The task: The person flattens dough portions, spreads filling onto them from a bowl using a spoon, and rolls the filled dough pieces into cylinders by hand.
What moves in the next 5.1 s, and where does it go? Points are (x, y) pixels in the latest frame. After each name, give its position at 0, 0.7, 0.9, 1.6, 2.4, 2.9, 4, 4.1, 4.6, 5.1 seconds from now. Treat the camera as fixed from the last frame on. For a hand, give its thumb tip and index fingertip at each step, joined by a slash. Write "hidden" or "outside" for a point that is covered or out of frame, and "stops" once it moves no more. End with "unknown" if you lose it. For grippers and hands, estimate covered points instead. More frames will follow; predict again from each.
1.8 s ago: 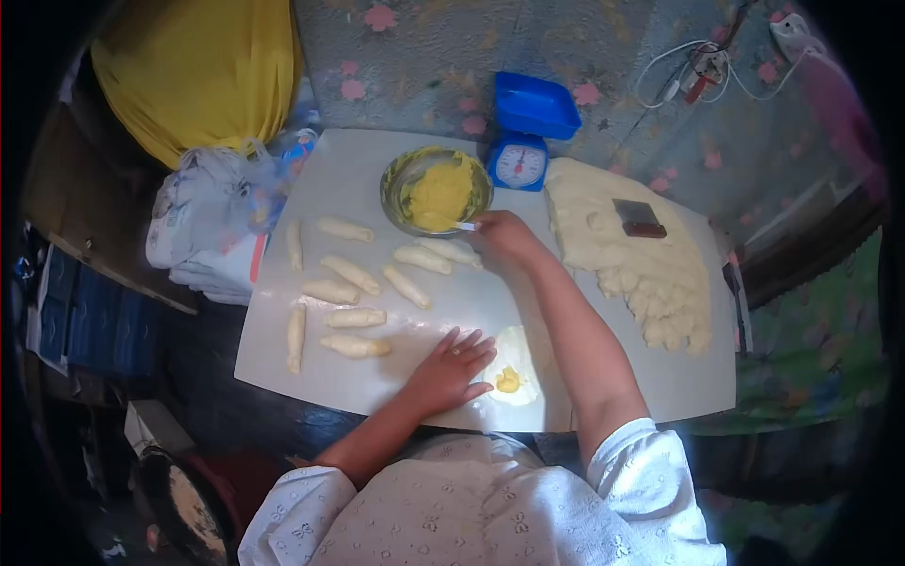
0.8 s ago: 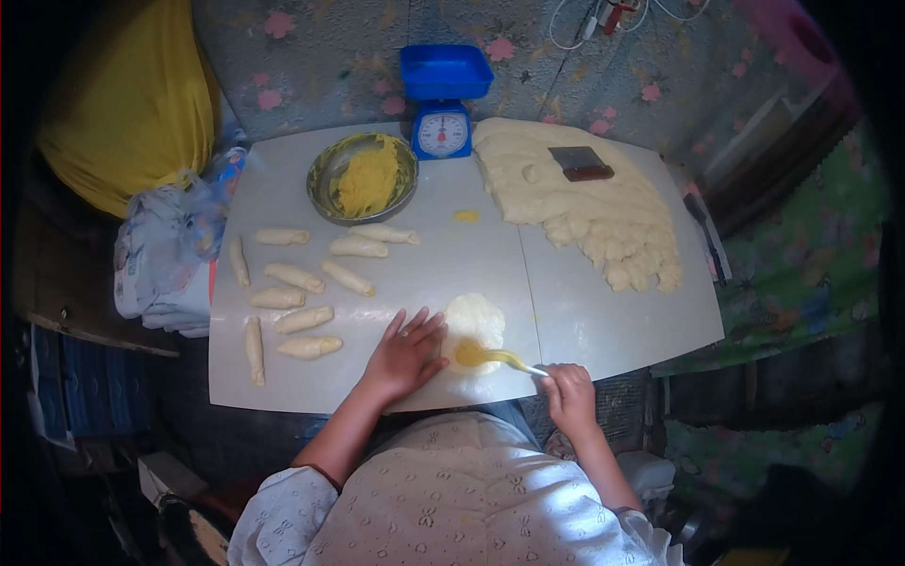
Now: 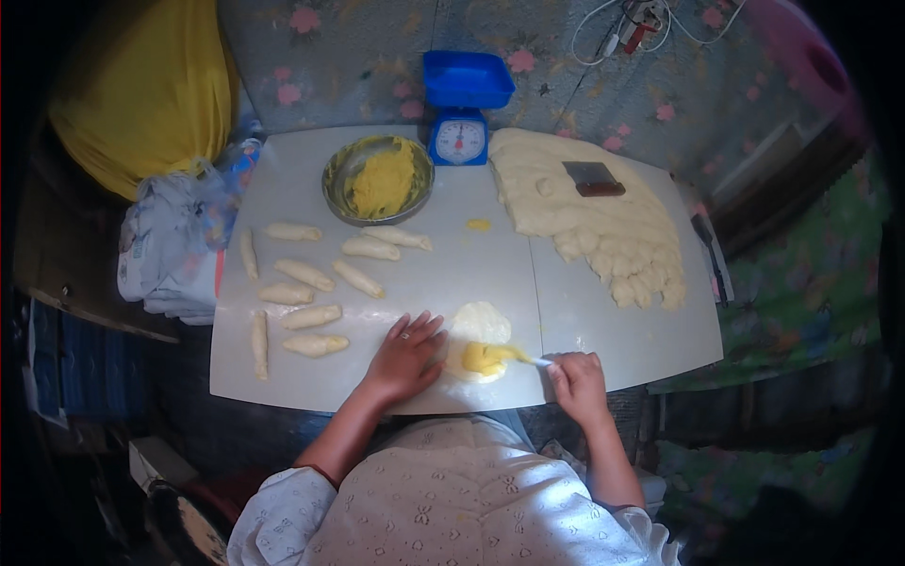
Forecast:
white-handled spoon: (523, 358) (496, 349) (500, 349) (534, 282) (387, 210) stops
left hand: (440, 366)/(441, 335) (417, 358)/(431, 313) (413, 356)/(427, 313) (450, 391)/(443, 379) (452, 385)/(453, 376) (447, 339)/(450, 332) (440, 343)/(439, 331) (446, 334)/(440, 326) (435, 334)/(433, 325) (440, 341)/(448, 327)
right hand: (553, 366)/(552, 364) (513, 355)/(515, 353) (522, 352)/(523, 349) (556, 297)/(557, 295) (494, 383)/(493, 377) (514, 349)/(511, 344) (510, 352)/(511, 335) (516, 344)/(520, 325) (504, 353)/(506, 336) (511, 350)/(510, 338)

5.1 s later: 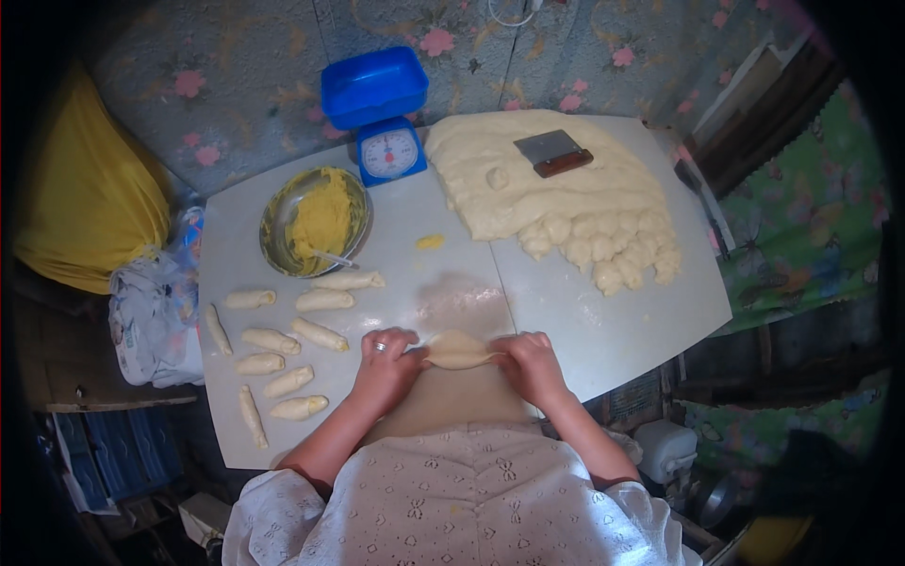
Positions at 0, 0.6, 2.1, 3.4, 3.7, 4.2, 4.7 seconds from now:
dough portion: (458, 351) (454, 348) (454, 339) (469, 288) (470, 289) (409, 384) (350, 373)
left hand: (421, 370)/(425, 355) (422, 368)/(429, 341) (429, 342)/(433, 327) (467, 306)/(457, 262) (470, 311)/(469, 272) (392, 399)/(391, 377) (322, 383)/(308, 367)
right hand: (496, 364)/(492, 352) (486, 365)/(476, 347) (481, 350)/(474, 334) (482, 303)/(485, 258) (478, 297)/(473, 277) (435, 369)/(429, 364) (408, 371)/(397, 345)

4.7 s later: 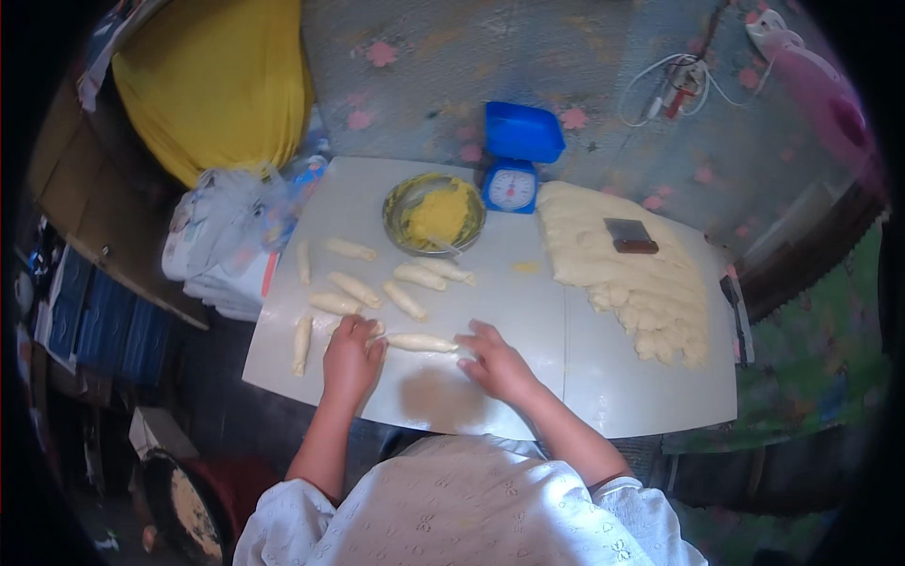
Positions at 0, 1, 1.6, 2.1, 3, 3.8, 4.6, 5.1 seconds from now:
dough portion: hidden hidden (649, 332) (616, 379) (669, 397) (579, 315) (495, 354) (494, 360)
left hand: (385, 345)/(377, 326) (600, 410)/(608, 397) (614, 385)/(615, 374) (620, 383)/(621, 366) (475, 379)/(466, 355) (459, 372)/(460, 351) (473, 353)/(482, 338) (499, 393)/(501, 353)
right hand: (463, 364)/(461, 340) (628, 344)/(635, 330) (649, 340)/(648, 325) (626, 387)/(624, 357) (615, 415)/(661, 379) (569, 337)/(579, 309) (496, 373)/(498, 341) (490, 400)/(491, 360)

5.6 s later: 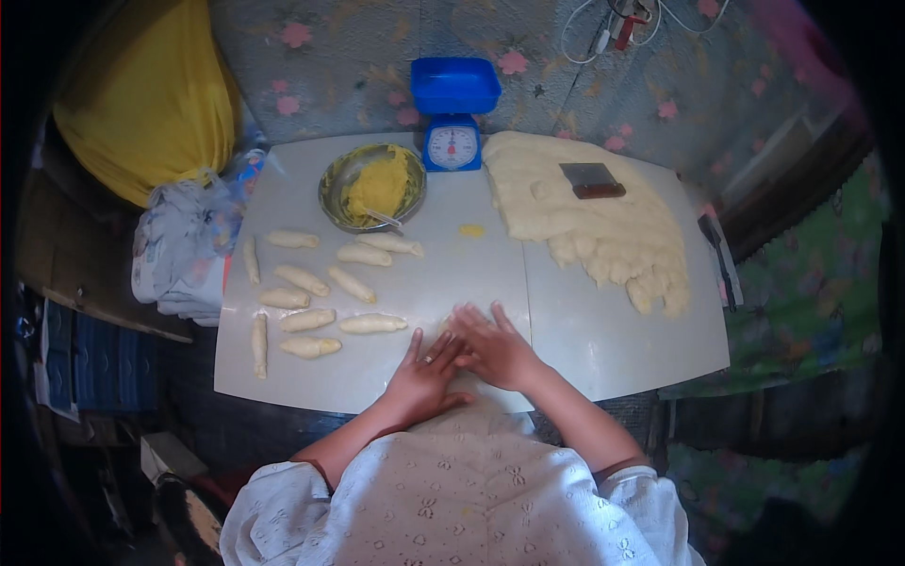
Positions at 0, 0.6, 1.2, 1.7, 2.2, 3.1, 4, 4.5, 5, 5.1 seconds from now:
left hand: (468, 399)/(464, 346) (482, 401)/(473, 343) (454, 372)/(438, 323) (452, 339)/(449, 304) (459, 356)/(459, 313) (461, 346)/(442, 295) (447, 418)/(452, 368) (447, 425)/(454, 377) (468, 426)/(468, 378) (471, 428)/(471, 378)
right hand: (457, 353)/(450, 319) (453, 313)/(443, 295) (448, 394)/(448, 347) (437, 412)/(435, 357) (454, 362)/(460, 321) (456, 327)/(457, 294) (480, 415)/(479, 368) (472, 419)/(461, 375) (476, 366)/(480, 324) (469, 366)/(472, 326)

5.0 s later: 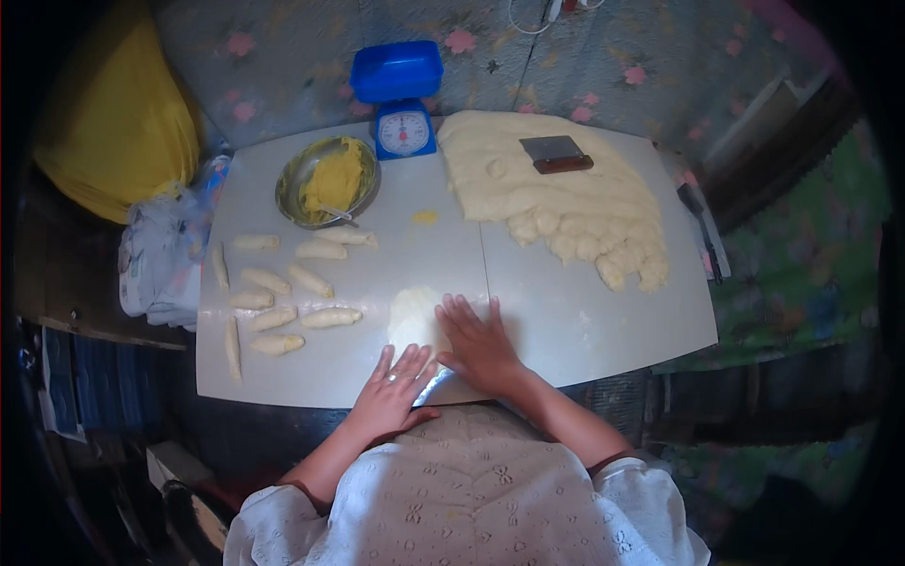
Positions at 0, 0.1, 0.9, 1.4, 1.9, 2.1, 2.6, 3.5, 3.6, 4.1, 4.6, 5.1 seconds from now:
white-handled spoon: (332, 211) (332, 211) (332, 211) (331, 210) (338, 185) (343, 178) (341, 220) (448, 354) (455, 349) (451, 363) (463, 355) (463, 361)
left hand: (438, 413)/(435, 364) (442, 414)/(439, 364) (435, 353)/(412, 304) (439, 375)/(423, 324) (438, 375)/(429, 323) (440, 376)/(431, 325) (439, 371)/(429, 321) (400, 374)/(397, 352) (398, 373)/(396, 350) (391, 370)/(394, 349) stops
right hand: (442, 352)/(444, 309) (436, 352)/(437, 311) (423, 312)/(422, 273) (341, 229)/(342, 214) (356, 193)/(349, 187) (367, 183)/(356, 175) (359, 217)/(347, 216) (475, 363)/(467, 352) (487, 363)/(477, 353) (476, 376)/(465, 364) (493, 369)/(483, 358) (500, 377)/(493, 365)

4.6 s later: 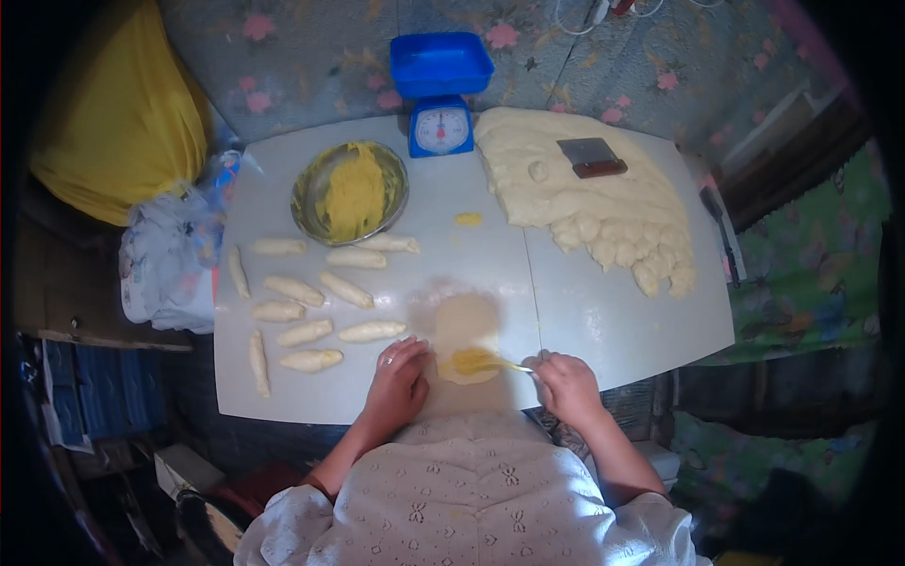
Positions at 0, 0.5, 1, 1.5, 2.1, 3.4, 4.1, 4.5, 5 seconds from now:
white-handled spoon: (506, 364) (507, 370) (488, 361) (488, 356) (529, 356) (391, 206) stops
left hand: (420, 379)/(429, 355) (427, 379)/(435, 357) (407, 370)/(421, 343) (409, 367)/(422, 339) (426, 373)/(428, 348) (448, 361)/(446, 355) (449, 350)/(449, 345) (440, 364)/(446, 352) (435, 343)/(434, 330)
right hand: (537, 378)/(528, 367) (544, 385)/(538, 374) (512, 378)/(502, 365) (515, 365)/(503, 353) (558, 374)/(549, 360) (498, 352)/(496, 347) (498, 341)/(495, 335) (503, 359)/(496, 347) (505, 342)/(502, 329)

